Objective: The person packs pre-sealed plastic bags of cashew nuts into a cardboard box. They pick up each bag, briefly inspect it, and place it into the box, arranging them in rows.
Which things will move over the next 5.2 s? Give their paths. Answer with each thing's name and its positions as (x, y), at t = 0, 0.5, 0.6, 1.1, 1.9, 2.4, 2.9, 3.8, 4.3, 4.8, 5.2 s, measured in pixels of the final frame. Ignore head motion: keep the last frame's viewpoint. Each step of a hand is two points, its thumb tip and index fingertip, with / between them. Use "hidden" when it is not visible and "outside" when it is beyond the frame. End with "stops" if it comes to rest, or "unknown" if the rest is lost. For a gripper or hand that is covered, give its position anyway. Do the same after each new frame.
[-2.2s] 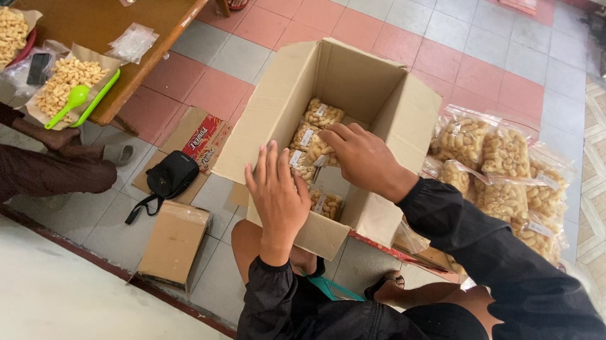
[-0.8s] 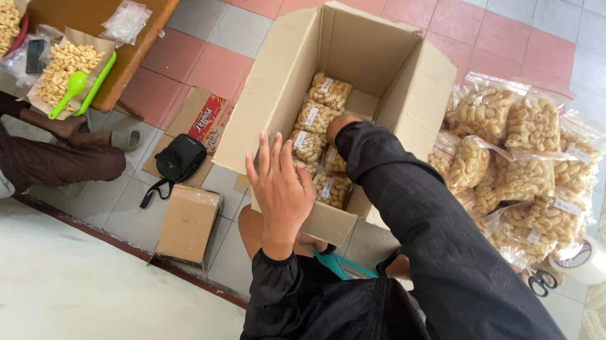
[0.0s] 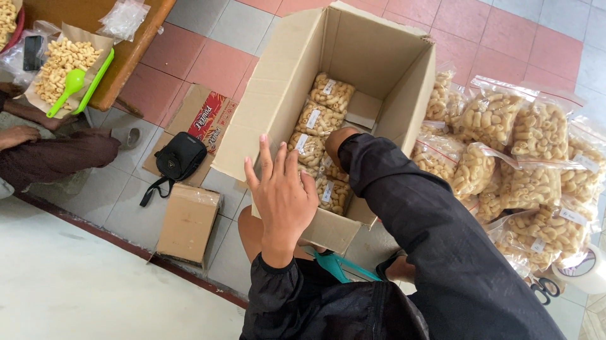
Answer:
clear zip bag of cashews: (333, 166) (335, 168) (335, 167) (349, 168) stops
clear zip bag of cashews: (473, 171) (473, 171) (473, 171) (473, 171) (473, 171) (473, 171) (473, 171) (473, 171) (481, 173) (480, 196) (477, 226)
large open cardboard box: (336, 123) (336, 124) (336, 125) (338, 129) (356, 146) (344, 139) (356, 136) (334, 126) (342, 132) (350, 141) (350, 141)
left hand: (302, 174)/(296, 153) (303, 173)/(297, 155) (303, 173)/(297, 155) (304, 175)/(300, 157) (410, 201)/(386, 184) (382, 195)/(374, 188) (391, 193)/(387, 183) (396, 197)/(390, 180) (397, 199)/(389, 184) (489, 252)/(482, 212) (508, 241)/(511, 215)
right hand: (338, 158)/(344, 159) (349, 154)/(352, 158) (347, 155)/(350, 160) (318, 136)/(325, 132) (504, 264)/(497, 258) (558, 296)/(550, 292) (570, 301)/(563, 299) (467, 190)/(490, 185) (480, 193)/(492, 185) (513, 236)/(514, 227) (495, 257)/(499, 246)

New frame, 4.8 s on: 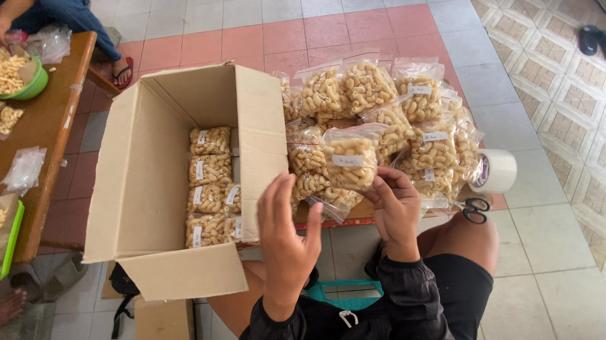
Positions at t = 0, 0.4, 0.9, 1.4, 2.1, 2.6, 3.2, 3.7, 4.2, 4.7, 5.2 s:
clear zip bag of cashews: (350, 161) (358, 187) (367, 219) (352, 217) (351, 208) (347, 208) (352, 215) (349, 216) (351, 218) (365, 218) (348, 210)
left hand: (318, 206)/(292, 177) (349, 187)/(348, 164) (382, 222)/(362, 198) (345, 205)/(347, 197) (332, 195)/(341, 192) (329, 198)/(337, 198) (343, 206)/(349, 206) (329, 206)/(336, 205) (328, 207)/(334, 207) (344, 215)/(338, 191) (327, 201)/(334, 200)
right hand: (378, 180)/(377, 172) (384, 205)/(383, 194) (389, 193)/(393, 200) (380, 196)/(377, 191) (374, 198)/(376, 197) (372, 209)/(373, 190) (356, 210)/(379, 186) (364, 208)/(393, 195) (378, 203)/(406, 196) (393, 200)/(413, 197) (379, 207)/(394, 192)

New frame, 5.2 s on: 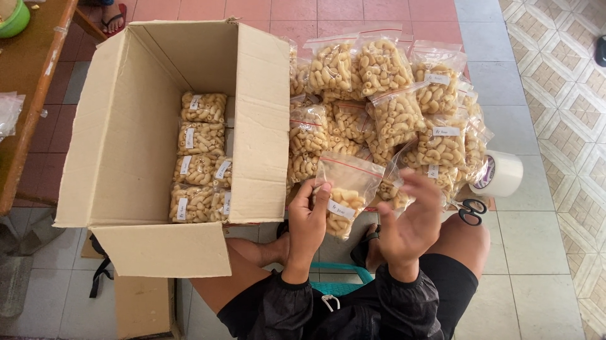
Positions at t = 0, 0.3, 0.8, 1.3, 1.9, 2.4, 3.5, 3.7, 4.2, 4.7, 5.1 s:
clear zip bag of cashews: (345, 198) (336, 208) (332, 201) (351, 197) (353, 185) (317, 169) (55, 132) (94, 130) (196, 124) (215, 133) (239, 140)
large open cardboard box: (175, 142) (175, 142) (175, 142) (175, 142) (175, 142) (175, 142) (172, 141) (173, 138) (163, 131) stops
left hand: (325, 188)/(332, 187) (329, 190)/(336, 196) (306, 177)/(311, 184) (321, 178)/(334, 157) (349, 200)/(327, 167) (327, 181)/(292, 150) (186, 176)/(169, 162) (182, 181)/(171, 163) (167, 187)/(154, 158) (167, 185)/(158, 154) (165, 185)/(158, 155)
right hand: (383, 202)/(401, 187) (329, 210)/(328, 194) (331, 222)/(341, 179) (352, 215)/(387, 172) (368, 198)/(386, 164) (342, 180)/(363, 131) (191, 130)/(162, 86) (181, 129)/(159, 99) (215, 109)/(215, 102) (234, 115)/(241, 118) (248, 122)/(253, 120)

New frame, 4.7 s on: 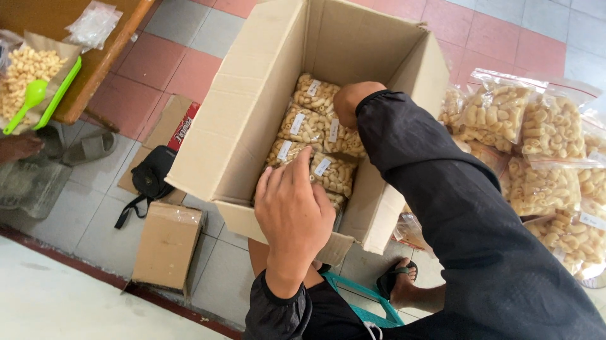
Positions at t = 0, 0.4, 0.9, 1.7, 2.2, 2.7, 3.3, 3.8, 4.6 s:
large open cardboard box: (311, 121) (313, 120) (310, 120) (328, 127) (326, 134) (344, 151) (329, 141) stops
left hand: (309, 186)/(309, 149) (306, 185)/(309, 150) (304, 183)/(309, 148) (323, 176)/(312, 152) (328, 179)/(316, 159) (420, 211)/(415, 182) (383, 209)/(399, 170) stops
right hand: (350, 117)/(357, 122) (344, 124)/(351, 124) (337, 119)/(345, 127) (362, 135)/(364, 138) (500, 253)/(486, 244) (568, 273)/(546, 264) (564, 274)/(546, 265) (548, 267)/(530, 265) (509, 242)/(505, 234)

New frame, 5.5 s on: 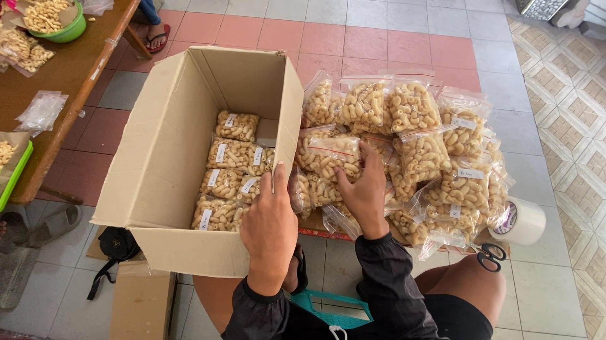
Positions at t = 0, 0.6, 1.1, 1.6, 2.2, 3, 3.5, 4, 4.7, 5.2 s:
clear zip bag of cashews: (330, 154) (365, 193) (361, 212) (353, 213) (357, 235) (362, 241) (367, 246) (373, 237) (365, 224) (362, 217)
left hand: (280, 202)/(281, 169) (295, 193)/(285, 164) (356, 201)/(349, 173) (337, 196)/(342, 181) (353, 210)/(359, 211) (358, 213)/(363, 213) (357, 216)/(365, 215) (364, 237)/(359, 219) (351, 208)/(355, 202) (339, 202)/(338, 180)
right hand: (337, 170)/(359, 142) (370, 211)/(397, 189) (360, 230)/(398, 198) (361, 225)/(392, 191) (390, 210)/(379, 220) (367, 220)/(376, 209) (372, 228)/(383, 208) (374, 219)/(382, 208) (369, 240)/(361, 230) (358, 247)/(355, 226)

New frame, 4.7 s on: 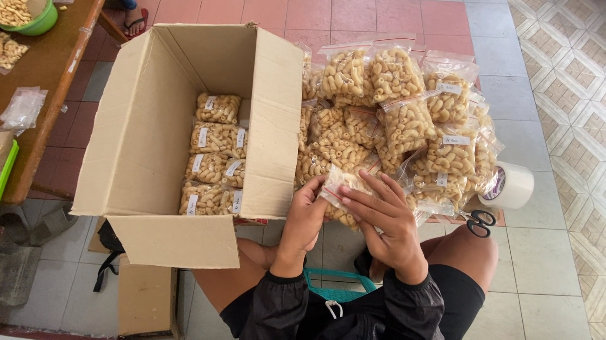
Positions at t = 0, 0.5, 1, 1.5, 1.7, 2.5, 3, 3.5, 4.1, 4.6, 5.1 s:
clear zip bag of cashews: (347, 196) (343, 190) (361, 201) (365, 196) (370, 196) (364, 194) (353, 181) (371, 181) (379, 182) (368, 188) (376, 197)
left hand: (334, 182)/(339, 176) (321, 177)/(319, 154) (338, 194)/(344, 170) (345, 195)/(342, 166) (355, 204)/(348, 177) (351, 201)/(341, 176) (352, 187)/(336, 167) (361, 200)/(361, 178) (358, 193)/(350, 168) (356, 190)/(351, 168) (365, 203)/(367, 185)
right hand: (350, 211)/(341, 202) (341, 220)/(335, 199) (382, 201)/(375, 181) (371, 203)/(380, 191) (373, 204)/(385, 190) (363, 202)/(377, 180) (352, 199)/(355, 174) (363, 197)/(386, 167) (388, 193)/(402, 170) (373, 201)/(398, 182) (387, 199)/(394, 179)

